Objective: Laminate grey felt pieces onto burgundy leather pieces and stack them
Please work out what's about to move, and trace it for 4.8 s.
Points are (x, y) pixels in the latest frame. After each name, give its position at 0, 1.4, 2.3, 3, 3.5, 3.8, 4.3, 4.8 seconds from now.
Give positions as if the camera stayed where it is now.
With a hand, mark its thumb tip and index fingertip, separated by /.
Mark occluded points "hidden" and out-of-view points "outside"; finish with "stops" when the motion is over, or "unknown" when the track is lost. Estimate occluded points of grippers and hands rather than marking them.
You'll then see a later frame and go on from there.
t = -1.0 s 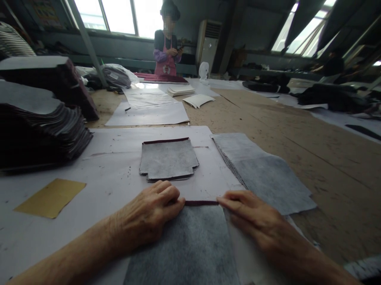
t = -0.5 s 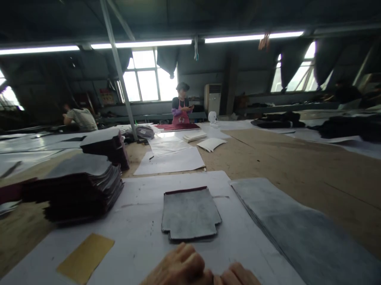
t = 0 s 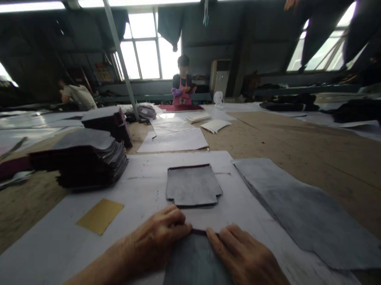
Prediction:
grey felt and burgundy leather panel: (196, 263) (188, 276) (178, 261) (190, 238) (204, 262) (210, 234) (195, 189) (190, 191)
left hand: (180, 234)/(193, 235) (160, 237)/(170, 244) (170, 234)/(174, 236) (179, 229)/(177, 236) (176, 229)/(177, 234) (172, 194)/(171, 206) (171, 167)/(175, 170) (171, 169)/(172, 170)
right hand: (230, 251)/(208, 235) (207, 246)/(179, 228) (210, 240)/(203, 240) unknown

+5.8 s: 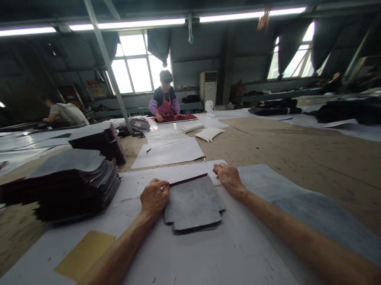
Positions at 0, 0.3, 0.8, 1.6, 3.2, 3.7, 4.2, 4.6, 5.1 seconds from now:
grey felt and burgundy leather panel: (316, 215) (316, 215) (316, 215) (330, 225) hidden hidden outside outside outside
left hand: (167, 183)/(167, 185) (168, 182)/(166, 182) (204, 224)/(210, 219) (208, 228)/(207, 214) (308, 249)/(292, 245) (322, 249)/(307, 242) outside outside/(211, 282) (223, 272)/(234, 253)

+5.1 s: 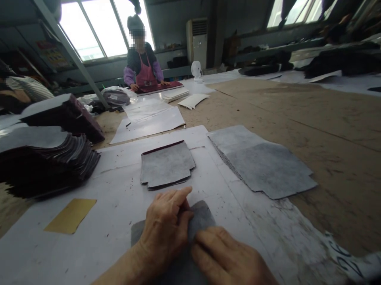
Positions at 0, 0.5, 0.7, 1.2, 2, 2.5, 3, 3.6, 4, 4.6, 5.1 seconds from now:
grey felt and burgundy leather panel: (188, 245) (195, 246) (194, 246) (196, 249) (185, 258) (183, 257) (173, 264) (164, 266) (158, 261) (154, 262) (157, 260)
left hand: (185, 208)/(195, 195) (190, 210)/(203, 203) (193, 214)/(203, 206) (197, 217)/(203, 214) (171, 224)/(184, 214) (169, 219)/(183, 215) (160, 220)/(175, 215) (145, 229)/(161, 221) (133, 229)/(150, 220) (132, 234)/(148, 227) (125, 274)/(141, 250)
right hand: (213, 247)/(193, 245) (227, 220)/(207, 209) (227, 219)/(207, 209) (226, 219)/(204, 206) (219, 223)/(199, 211) (225, 194)/(216, 196) (194, 226)/(181, 220) (186, 224)/(173, 220) (167, 229)/(158, 228) (160, 229)/(155, 231) (158, 226)/(142, 222)

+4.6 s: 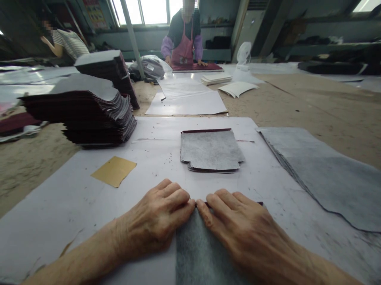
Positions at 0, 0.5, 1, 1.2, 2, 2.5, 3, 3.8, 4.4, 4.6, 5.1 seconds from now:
grey felt and burgundy leather panel: (208, 249) (213, 248) (213, 251) (213, 251) (209, 217) (218, 207) (219, 201) (223, 188) (222, 167) (217, 152) (223, 152)
left hand: (181, 211)/(197, 209) (178, 249)/(192, 230) stops
right hand: (215, 217)/(202, 215) (210, 213)/(189, 201) (210, 213)/(181, 201) (210, 213)/(180, 202) (212, 202)/(208, 207) (221, 191)/(222, 200) (244, 181)/(246, 192) (261, 174)/(263, 180) (246, 127)/(252, 136) (232, 124)/(237, 131) (233, 121)/(233, 129)

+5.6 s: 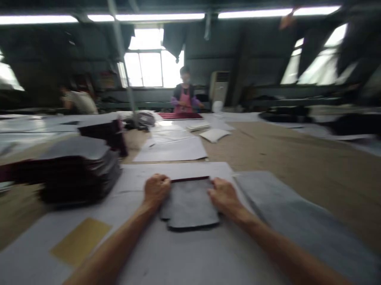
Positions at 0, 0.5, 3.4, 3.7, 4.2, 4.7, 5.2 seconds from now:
grey felt and burgundy leather panel: (307, 226) (307, 226) (202, 260) outside outside outside outside
left hand: (174, 177)/(171, 181) (177, 177)/(168, 165) outside outside/(172, 271) (213, 264)/(222, 259) (216, 262)/(229, 265) (225, 271)/(235, 266)
right hand: (199, 186)/(201, 186) (236, 193)/(235, 192) unknown

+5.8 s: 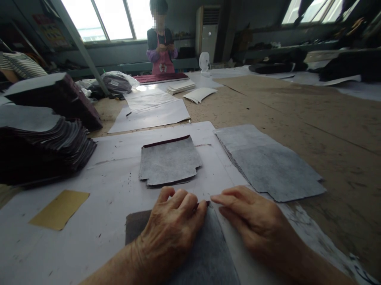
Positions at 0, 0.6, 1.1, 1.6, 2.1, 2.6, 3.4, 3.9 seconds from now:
grey felt and burgundy leather panel: (193, 249) (185, 260) (185, 255) (174, 264) (166, 264) (161, 260) (156, 259) (154, 257)
left hand: (200, 213)/(208, 205) (168, 218)/(183, 208) (171, 217)/(183, 208) (172, 219)/(182, 209) (146, 220)/(163, 212) (149, 221)/(163, 212) (133, 216)/(151, 212) (133, 224)/(148, 217)
right hand: (228, 203)/(213, 200) (223, 219)/(206, 210) (229, 200)/(213, 203) (203, 220)/(189, 212) (205, 220)/(178, 209) (187, 223)/(169, 212) (171, 223)/(157, 217) (162, 220)/(155, 217)

